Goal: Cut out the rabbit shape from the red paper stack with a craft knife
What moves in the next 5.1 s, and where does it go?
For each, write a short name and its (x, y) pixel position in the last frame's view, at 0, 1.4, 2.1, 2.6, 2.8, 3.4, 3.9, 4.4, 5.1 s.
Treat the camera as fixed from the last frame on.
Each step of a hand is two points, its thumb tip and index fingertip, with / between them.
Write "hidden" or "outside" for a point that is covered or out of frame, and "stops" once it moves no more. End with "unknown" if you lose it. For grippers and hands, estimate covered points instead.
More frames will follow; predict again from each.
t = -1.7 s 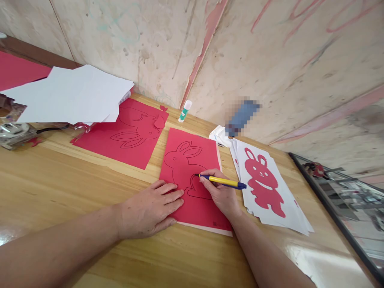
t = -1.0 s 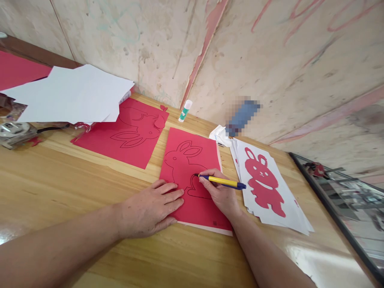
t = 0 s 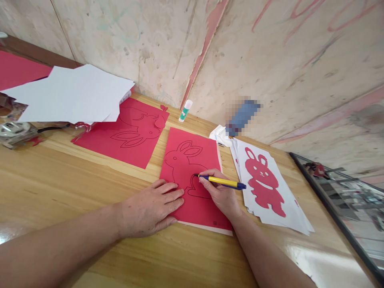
right hand: (201, 176)/(200, 176) (199, 178)/(199, 178) (199, 179)/(198, 177) (198, 181)/(197, 179) (198, 180)/(198, 179) (198, 182)/(197, 180) stops

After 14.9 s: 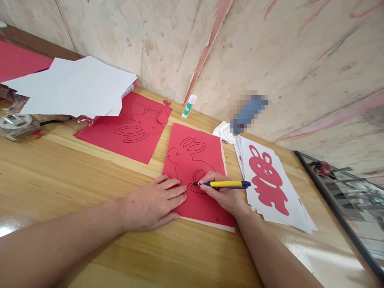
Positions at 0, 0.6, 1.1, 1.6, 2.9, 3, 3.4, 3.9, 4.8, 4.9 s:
yellow and blue pen: (224, 184) (223, 185) (222, 186) (222, 185) (225, 179) (226, 178) (227, 177) (228, 175) (235, 176) (234, 176)
right hand: (201, 184)/(200, 183) (199, 184)/(200, 184) (199, 184)/(199, 184) (199, 184)/(199, 184) (205, 181)/(204, 179) (205, 180)/(205, 178) (207, 179)/(206, 179) (208, 179)/(208, 178) (213, 178)/(213, 177) (213, 178)/(213, 177)

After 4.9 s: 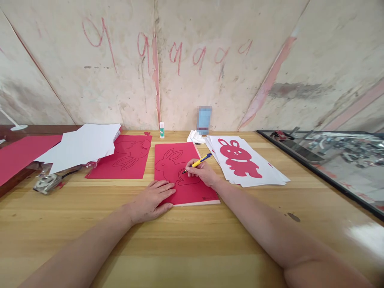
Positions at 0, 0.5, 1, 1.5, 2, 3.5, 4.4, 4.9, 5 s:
yellow and blue pen: (199, 162) (197, 163) (194, 162) (195, 166) (194, 168) stops
right hand: (186, 169)/(189, 169) (184, 169)/(187, 169) (180, 167)/(185, 168) (180, 173)/(184, 172) (181, 177)/(183, 176) stops

